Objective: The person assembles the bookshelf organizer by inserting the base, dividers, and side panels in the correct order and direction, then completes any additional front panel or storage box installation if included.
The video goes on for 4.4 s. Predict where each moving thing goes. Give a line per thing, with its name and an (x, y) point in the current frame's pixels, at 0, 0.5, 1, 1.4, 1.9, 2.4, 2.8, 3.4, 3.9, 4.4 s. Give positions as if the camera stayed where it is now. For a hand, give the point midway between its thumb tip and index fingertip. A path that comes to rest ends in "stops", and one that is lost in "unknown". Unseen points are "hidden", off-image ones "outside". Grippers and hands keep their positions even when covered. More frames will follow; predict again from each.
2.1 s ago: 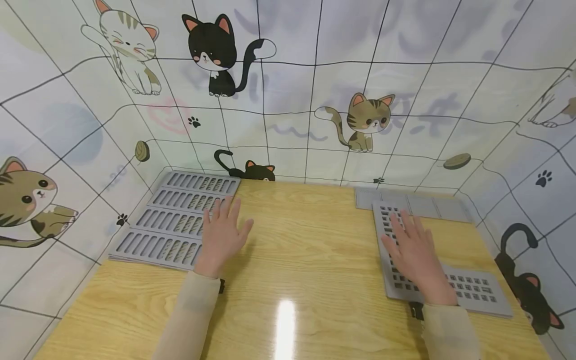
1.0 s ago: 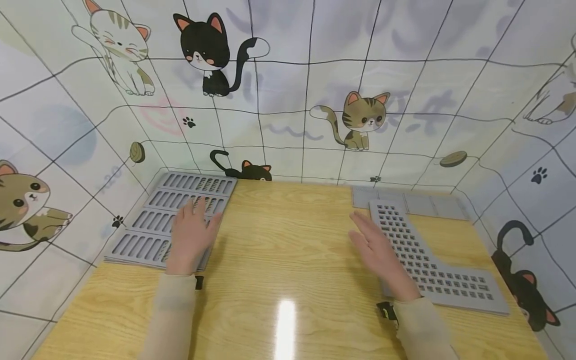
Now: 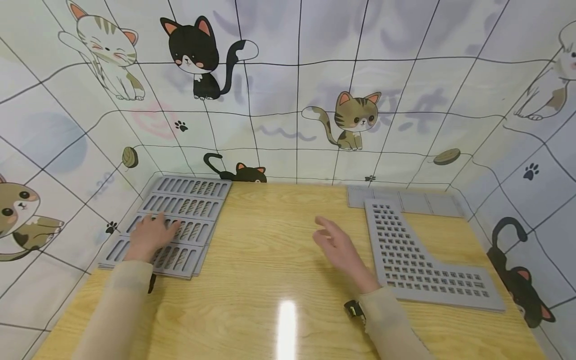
gray slotted base panel: (172, 222) (171, 221) (175, 223) (187, 225) (204, 228) (215, 229) (228, 229) (245, 230) (246, 230) (257, 229)
left hand: (172, 218) (169, 224) (175, 230) (185, 230) (200, 232) (211, 231) (226, 232) (223, 226) (216, 229) (230, 227)
right hand: (319, 225) (306, 233) (304, 234) (306, 237) (309, 239) (311, 240) (311, 240) (310, 245) (303, 270) (306, 268)

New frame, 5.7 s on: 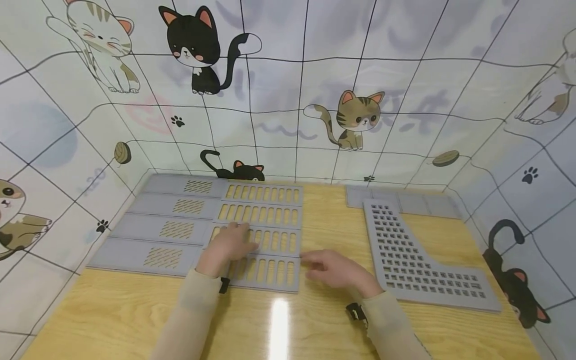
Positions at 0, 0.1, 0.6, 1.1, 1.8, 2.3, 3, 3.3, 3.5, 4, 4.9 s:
gray slotted base panel: (257, 230) (257, 230) (257, 230) (257, 230) (259, 228) (259, 227) (260, 228) (260, 228) (260, 228) (262, 231) (267, 240)
gray L-shaped lattice divider: (401, 256) (401, 256) (401, 256) (401, 256) (402, 256) (406, 250) (407, 233) (408, 231) (408, 230) (388, 223) (381, 220)
left hand: (256, 234) (254, 235) (237, 241) stops
right hand: (307, 265) (313, 258) (396, 235) (420, 253) (425, 258) (428, 251) (428, 230) (428, 228) (427, 228) (413, 232) (405, 233)

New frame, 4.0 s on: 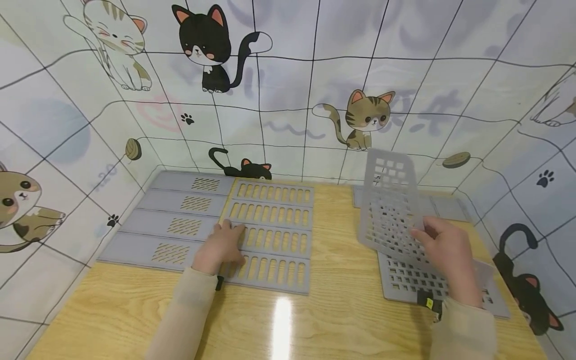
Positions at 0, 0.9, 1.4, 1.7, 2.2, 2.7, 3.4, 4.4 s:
gray slotted base panel: (269, 230) (273, 239) (274, 238) (274, 241) (278, 248) stops
gray L-shaped lattice divider: (397, 224) (390, 221) (388, 214) (383, 205) (370, 190) (360, 187) (354, 184) (350, 182)
left hand: (248, 244) (252, 238) (255, 203) (256, 207) (260, 211) stops
right hand: (422, 234) (413, 234) (410, 227) (405, 223) (392, 203) (382, 197) (378, 192) (410, 193)

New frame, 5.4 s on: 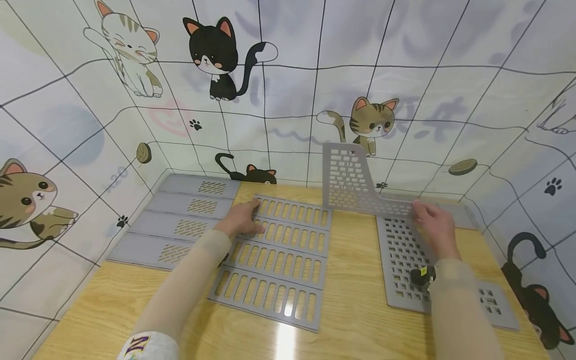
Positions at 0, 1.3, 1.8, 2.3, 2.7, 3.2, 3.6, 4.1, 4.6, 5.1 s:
gray L-shaped lattice divider: (354, 189) (350, 185) (333, 184) (329, 179) (318, 178) (304, 174) (299, 173) (296, 173) (295, 176) (292, 180)
left hand: (265, 215) (265, 205) (265, 207) (266, 213) (269, 213) (269, 213) (270, 213) (268, 210) (270, 219) (268, 226)
right hand: (419, 201) (413, 208) (396, 207) (393, 206) (381, 203) (365, 201) (358, 199) (354, 197) stops

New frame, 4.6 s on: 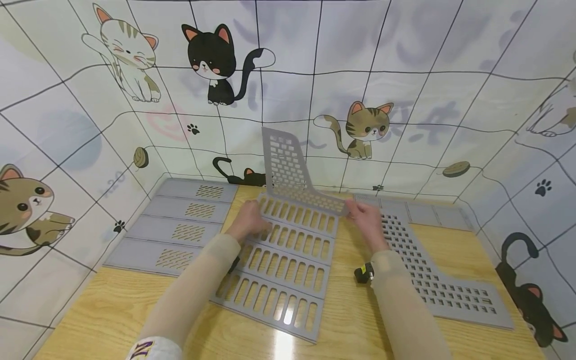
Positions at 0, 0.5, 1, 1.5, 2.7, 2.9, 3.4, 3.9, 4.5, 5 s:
gray L-shaped lattice divider: (292, 179) (290, 183) (289, 182) (283, 183) (276, 182) stops
gray L-shaped lattice divider: (410, 265) (410, 265) (410, 265) (410, 265) (410, 265) (410, 265) (406, 265) (410, 263) (402, 247) (384, 225)
left hand: (268, 222) (266, 229) (268, 226) (267, 223) (261, 232) stops
right hand: (350, 201) (349, 203) (350, 205) (341, 203) (420, 250) (427, 264) (431, 268) (439, 265) (423, 245) (408, 227)

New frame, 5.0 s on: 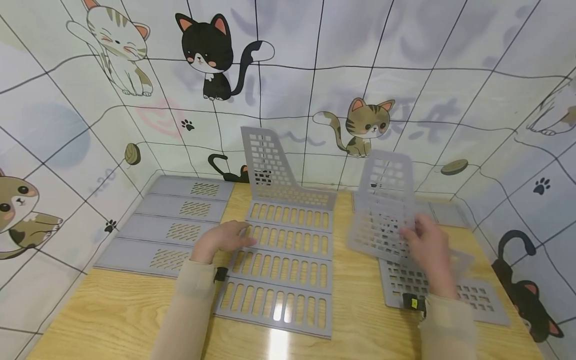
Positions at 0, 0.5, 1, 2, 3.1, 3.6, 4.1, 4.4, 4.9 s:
gray L-shaped lattice divider: (387, 225) (370, 215) (367, 214) (357, 215) hidden hidden (357, 211) stops
right hand: (408, 226) (392, 216) (387, 215) (377, 216) unknown

